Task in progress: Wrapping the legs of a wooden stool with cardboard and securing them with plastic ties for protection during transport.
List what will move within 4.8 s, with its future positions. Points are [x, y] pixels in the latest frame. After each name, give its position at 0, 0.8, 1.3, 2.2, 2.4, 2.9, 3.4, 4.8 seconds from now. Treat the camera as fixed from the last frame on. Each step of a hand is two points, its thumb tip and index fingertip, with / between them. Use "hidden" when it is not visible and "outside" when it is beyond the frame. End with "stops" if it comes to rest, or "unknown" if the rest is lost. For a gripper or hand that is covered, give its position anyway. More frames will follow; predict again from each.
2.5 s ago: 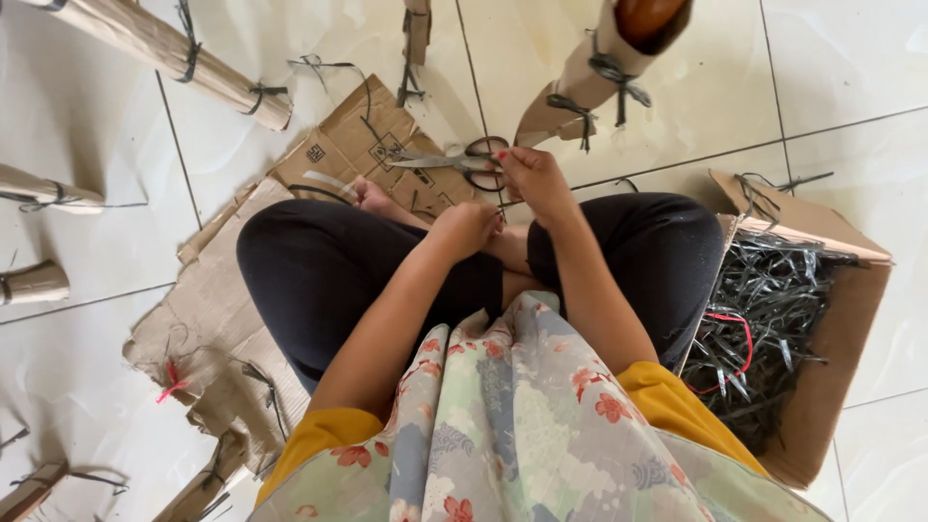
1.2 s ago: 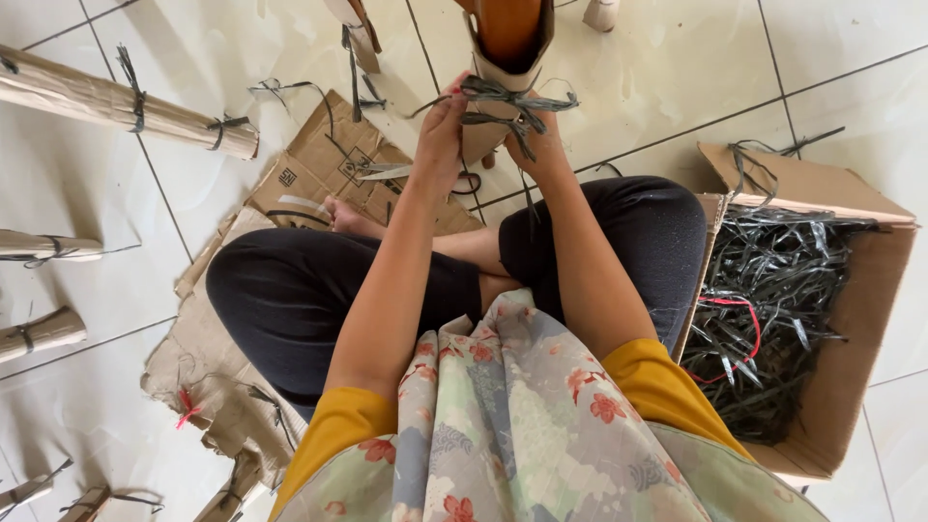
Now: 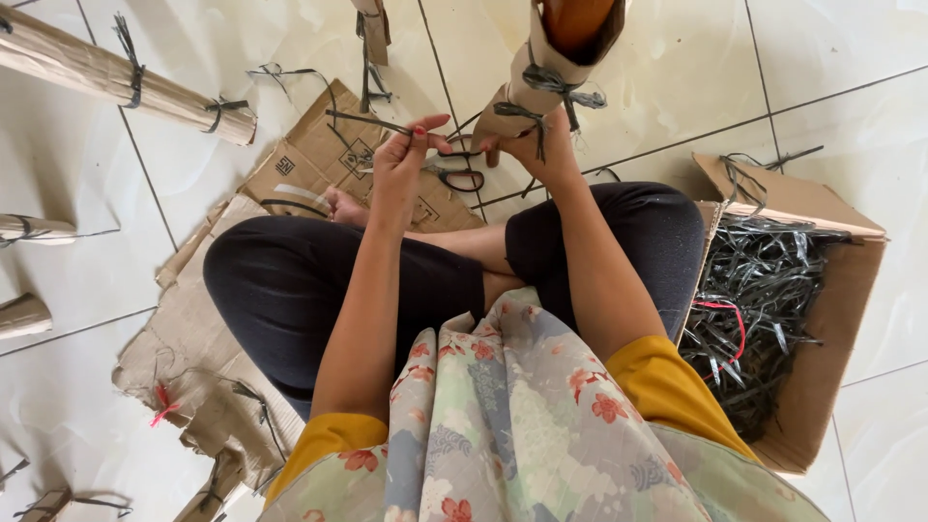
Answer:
black plastic tie strip: [406, 130] [419, 134] [438, 143] [499, 180] [503, 156] [508, 174] [501, 154] [477, 170]
left hand: [425, 128]/[444, 119] [428, 131]/[448, 124] [449, 154]/[466, 137] [519, 184]/[523, 199] [524, 190]/[528, 195] [502, 197]/[511, 163] [497, 146]/[493, 146] [478, 148]/[486, 144]
right hand: [486, 142]/[494, 116] [471, 106]/[495, 93] [487, 108]/[496, 104] [473, 124]/[496, 112] [487, 145]/[512, 123] [519, 158]/[520, 162] [507, 178]/[515, 179] [477, 144]/[472, 134]

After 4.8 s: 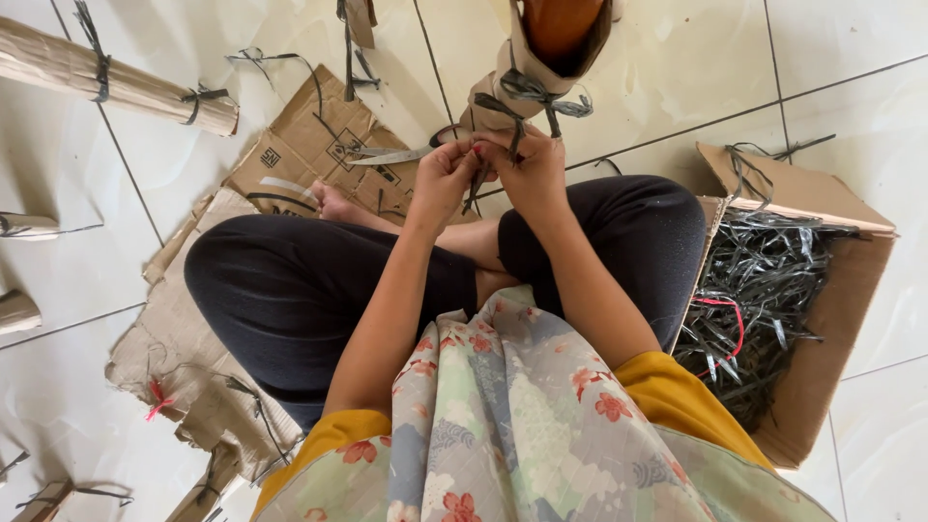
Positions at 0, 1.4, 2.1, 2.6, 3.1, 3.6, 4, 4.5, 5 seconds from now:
black plastic tie strip: [477, 171] [481, 163] [495, 155] [493, 149] [496, 151] [491, 154] [506, 165] [503, 153] [495, 137]
right hand: [477, 145]/[473, 135] [490, 134]/[504, 136] [498, 141]/[505, 139] [501, 134]/[513, 145] [493, 137]/[514, 145] [491, 152]/[505, 151] [500, 149]/[508, 151] [508, 131]/[510, 158] [510, 159]/[525, 168]

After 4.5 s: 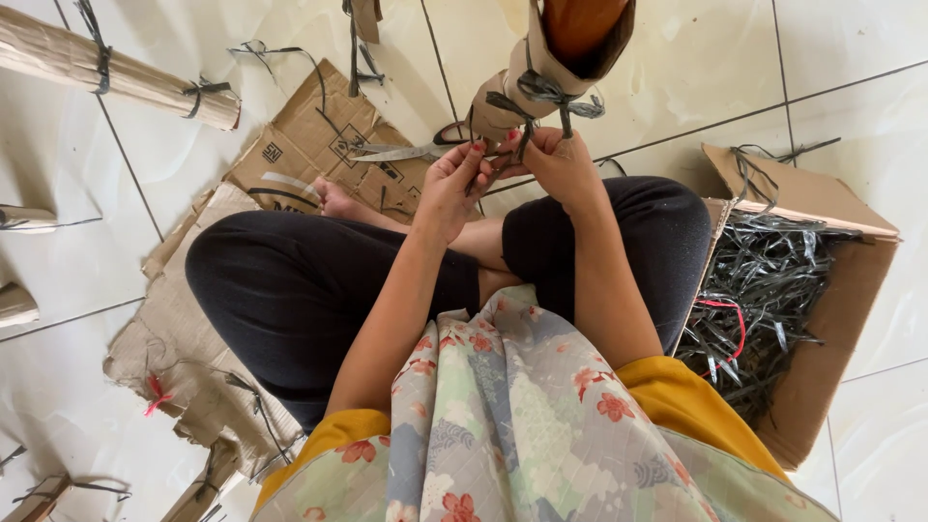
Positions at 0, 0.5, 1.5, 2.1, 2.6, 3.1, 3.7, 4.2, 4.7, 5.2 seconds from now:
black plastic tie strip: [497, 154] [489, 137] [484, 144] [480, 144] [483, 137] [483, 134] [487, 141] [494, 139] [509, 136] [516, 157]
left hand: [475, 144]/[482, 145] [466, 146]/[473, 139] [465, 149]/[478, 158] [451, 139]/[466, 152] [436, 139]/[439, 140] [441, 124]/[465, 118] [438, 128]/[446, 140] [448, 124]/[456, 143] [495, 139]/[505, 139] [501, 149]/[495, 139]
right hand: [504, 131]/[505, 158] [504, 159]/[519, 168] [528, 120]/[550, 161] [522, 125]/[508, 166] [559, 93]/[545, 130] [516, 118]/[525, 146] [526, 122]/[547, 141] [540, 104]/[557, 126] [540, 123]/[554, 139] [530, 170]/[522, 176]

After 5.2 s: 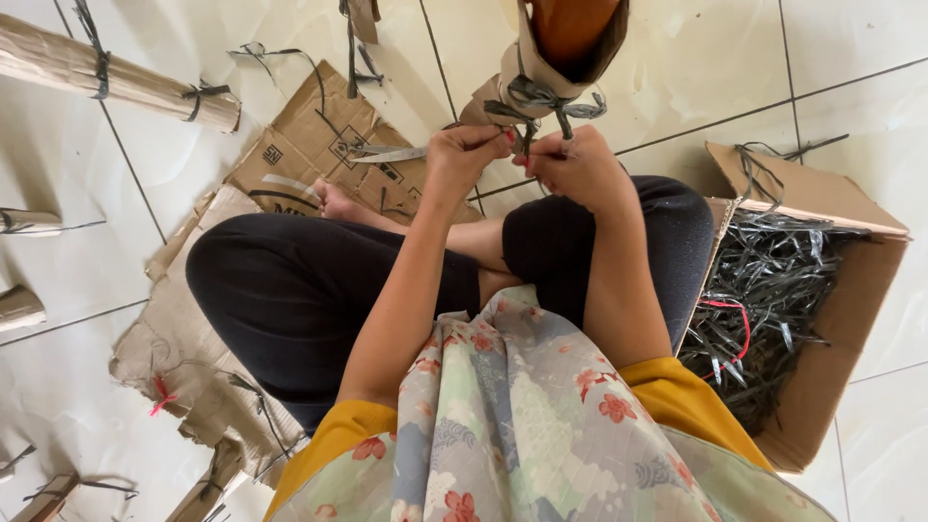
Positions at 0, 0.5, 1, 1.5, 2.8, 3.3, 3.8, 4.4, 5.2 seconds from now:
black plastic tie strip: [522, 149] [509, 161] [513, 161] [506, 157] [497, 134] [493, 127] [524, 122] [575, 84] [575, 84]
left hand: [507, 142]/[501, 131] [506, 140]/[496, 131] [497, 133]/[497, 135] [492, 135]/[496, 144] [484, 143]/[486, 136] [459, 131]/[459, 123] [494, 229]/[500, 226] [592, 245]/[607, 258] [865, 325]/[860, 338]
right hand: [537, 163]/[529, 169] [529, 142]/[534, 134] [503, 141]/[509, 147] [506, 141]/[511, 139] [510, 141]/[519, 129] [532, 125]/[552, 126] [533, 201]/[540, 180] [616, 224]/[614, 216] [824, 298]/[845, 289]

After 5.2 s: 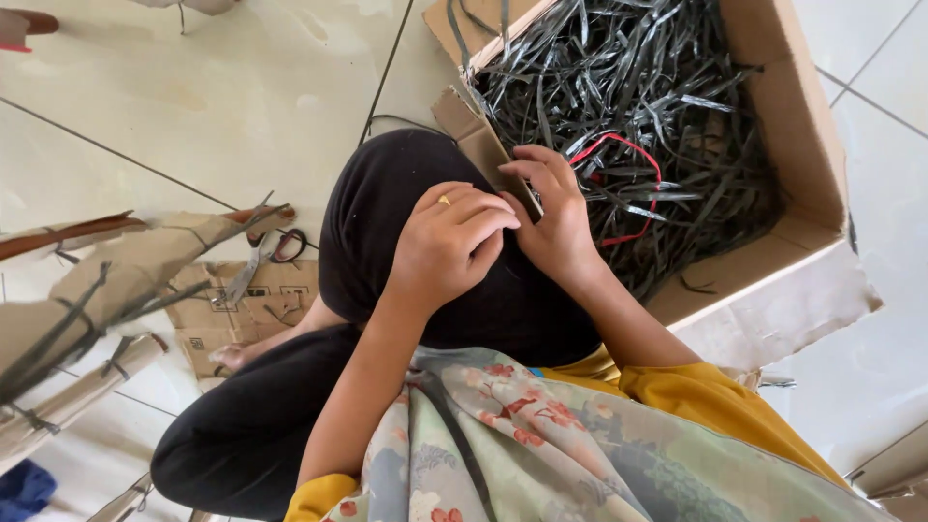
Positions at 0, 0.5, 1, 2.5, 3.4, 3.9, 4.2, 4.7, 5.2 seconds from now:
black plastic tie strip: hidden [537, 121] [435, 202] [550, 175] [245, 367] [285, 323] [290, 276] [264, 276] [264, 275]
left hand: [501, 216]/[515, 225] [494, 200]/[510, 205] [485, 190]/[509, 156] [544, 209]/[556, 156] [220, 399]/[221, 401] [259, 322]/[196, 332] [228, 332]/[203, 330] [234, 317]/[218, 319] [236, 317]/[217, 318]
right hand: [506, 188]/[505, 168] [500, 187]/[530, 152] [497, 247]/[492, 228] [574, 173]/[554, 164] [273, 340]/[274, 341] [288, 333]/[283, 317] [306, 301]/[270, 274] [263, 297]/[268, 284] [259, 288]/[264, 281]

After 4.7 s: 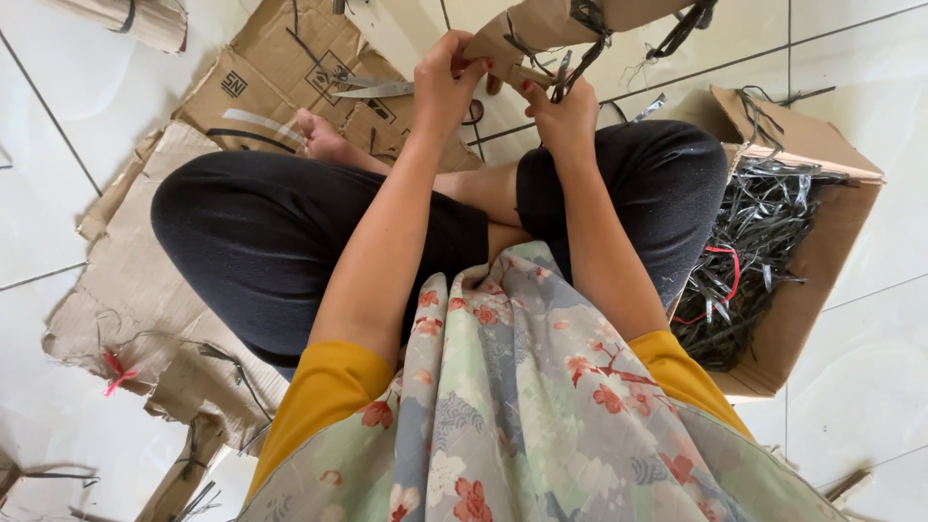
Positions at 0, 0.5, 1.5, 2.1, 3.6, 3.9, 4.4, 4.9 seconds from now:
black plastic tie strip: [561, 80] [565, 80] [565, 75] [561, 73] [525, 45] [509, 54] [496, 44] [496, 58]
left hand: [485, 66]/[480, 48] [486, 67]/[482, 48] [523, 84]/[484, 14] [516, 61]/[485, 3] [506, 36]/[505, 21] [497, 44]/[498, 32] [486, 51]/[490, 31] [476, 59]/[485, 52]
right hand: [529, 89]/[541, 85] [543, 81]/[545, 80] [552, 63]/[565, 53] [536, 70]/[529, 51] [582, 34]/[576, 15] [536, 51]/[532, 38] [493, 62]/[499, 49] [511, 57]/[507, 53]

